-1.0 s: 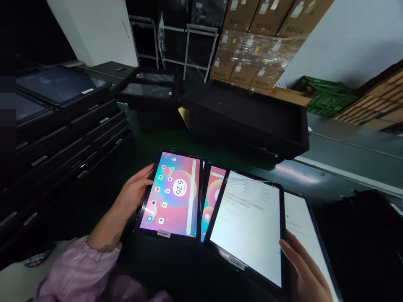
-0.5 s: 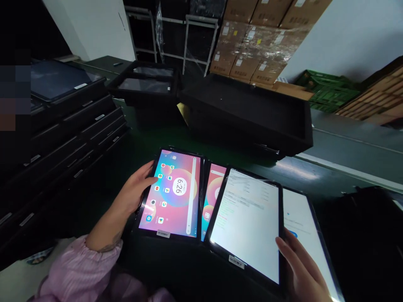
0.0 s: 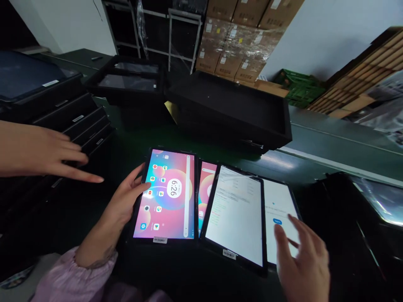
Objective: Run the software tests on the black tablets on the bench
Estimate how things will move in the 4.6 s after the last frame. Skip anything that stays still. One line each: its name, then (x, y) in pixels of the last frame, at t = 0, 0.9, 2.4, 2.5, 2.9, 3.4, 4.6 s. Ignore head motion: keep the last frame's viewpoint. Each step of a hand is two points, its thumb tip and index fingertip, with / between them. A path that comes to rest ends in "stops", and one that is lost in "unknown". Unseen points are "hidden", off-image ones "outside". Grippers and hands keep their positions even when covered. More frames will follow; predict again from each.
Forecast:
black tablet with barcode sticker: (166, 195) (177, 222) (157, 210) (156, 218) (119, 206) hidden hidden
left hand: (154, 182)/(146, 164) (152, 201)/(157, 177) (112, 188)/(131, 170) (102, 179)/(133, 173) (117, 89)/(132, 95) (188, 212)/(195, 201) (198, 201)/(206, 198)
right hand: (278, 224)/(285, 217) (200, 229)/(204, 209) (150, 248)/(178, 207) unknown

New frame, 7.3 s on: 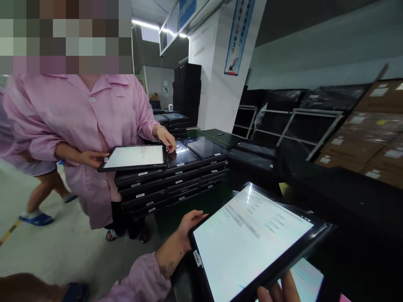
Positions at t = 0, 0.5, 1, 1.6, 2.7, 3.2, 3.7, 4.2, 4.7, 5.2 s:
black tablet with wrinkled screen film: (253, 241) (276, 247) (305, 255) (293, 233) (291, 234) (296, 247) (300, 260) (306, 275) (309, 267) (308, 272)

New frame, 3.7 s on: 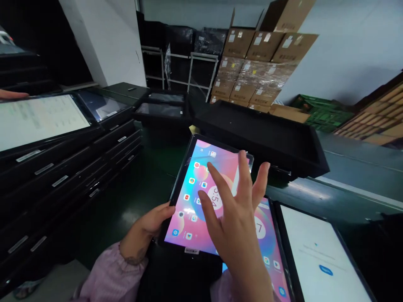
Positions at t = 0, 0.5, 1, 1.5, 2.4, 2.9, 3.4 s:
black tablet with wrinkled screen film: (204, 204) (209, 211) (209, 208) (210, 211) (190, 185) (186, 183) (179, 181)
right hand: (206, 191)/(206, 166) (221, 186)/(220, 163) (240, 192)/(235, 169) (248, 196)/(232, 182) (245, 208)/(260, 183) (251, 199)/(253, 177) (224, 213)/(221, 189)

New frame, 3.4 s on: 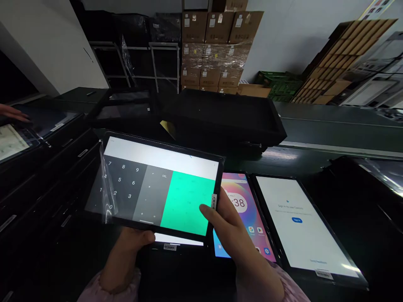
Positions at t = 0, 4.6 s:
black tablet with wrinkled screen film: (154, 186) (177, 215)
left hand: (155, 231)/(151, 209) (129, 222)/(149, 221)
right hand: (202, 206)/(197, 183) (227, 208)/(207, 194)

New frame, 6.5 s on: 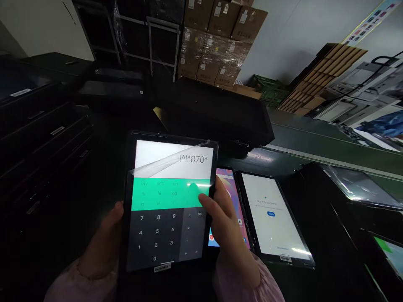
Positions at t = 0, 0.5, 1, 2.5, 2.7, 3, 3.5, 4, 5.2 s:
right hand: (196, 193)/(194, 175) (203, 193)/(195, 175) (198, 213)/(188, 179) (200, 188)/(194, 190) (192, 189)/(192, 182) (201, 190)/(193, 184) (208, 189)/(211, 167) (193, 201)/(193, 178) (138, 264)/(138, 235)

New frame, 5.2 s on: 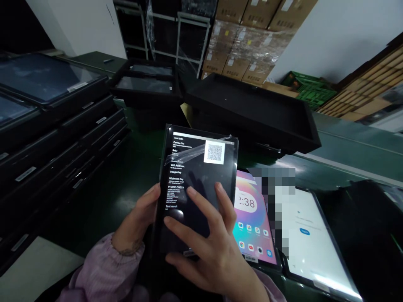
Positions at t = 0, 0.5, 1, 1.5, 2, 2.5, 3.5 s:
black tablet with wrinkled screen film: hidden hidden hidden (201, 204) (198, 201) (198, 201) (181, 190)
right hand: (168, 247)/(169, 220) (178, 233)/(173, 221) (232, 202)/(232, 181) (235, 199)/(237, 175) (242, 203)/(230, 186) (233, 200)/(217, 188) (293, 152)/(280, 146)

